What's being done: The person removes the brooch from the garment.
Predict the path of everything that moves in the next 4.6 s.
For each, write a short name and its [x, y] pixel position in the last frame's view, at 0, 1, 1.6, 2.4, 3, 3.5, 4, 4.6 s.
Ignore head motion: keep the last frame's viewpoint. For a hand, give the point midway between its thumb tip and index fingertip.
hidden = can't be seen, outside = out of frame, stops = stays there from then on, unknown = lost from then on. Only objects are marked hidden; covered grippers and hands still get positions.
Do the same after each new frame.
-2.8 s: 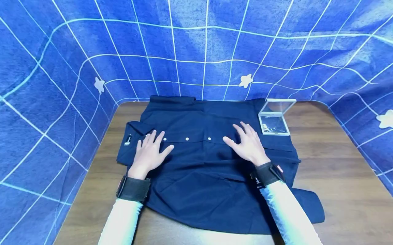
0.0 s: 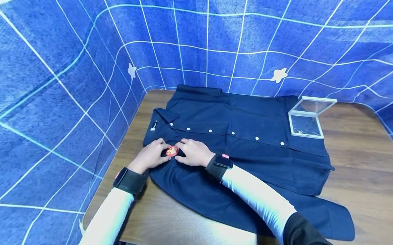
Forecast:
left hand: [167, 153] [170, 152] [171, 151] [168, 150] [166, 148] [167, 146] stops

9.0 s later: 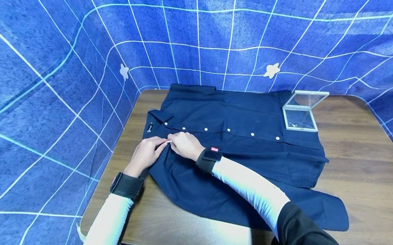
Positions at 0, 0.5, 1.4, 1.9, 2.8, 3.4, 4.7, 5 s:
round red brooch: [169, 142] [169, 142] [168, 142] [169, 142] [185, 140] [209, 136] [236, 129] [234, 129]
left hand: [164, 142] [164, 143] [163, 143] [163, 142] [169, 139] [187, 135] [220, 124] [219, 125]
right hand: [166, 142] [166, 142] [165, 143] [166, 144] [181, 141] [204, 135] [231, 129] [229, 129]

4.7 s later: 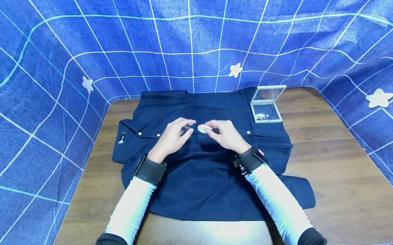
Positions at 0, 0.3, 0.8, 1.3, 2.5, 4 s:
left hand: [190, 126] [189, 127] [191, 131] [190, 130] [191, 132] [194, 136]

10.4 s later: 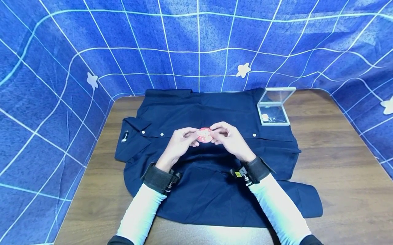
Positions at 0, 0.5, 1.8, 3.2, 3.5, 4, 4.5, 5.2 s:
round red brooch: [204, 135] [202, 132] [207, 135] [251, 119] [268, 117] [278, 109] [274, 109] [272, 111]
left hand: [195, 132] [192, 130] [198, 133] [236, 124] [252, 123] [259, 123] stops
right hand: [206, 131] [209, 130] [207, 134] [250, 118] [268, 116] [277, 109] [272, 108] [270, 111]

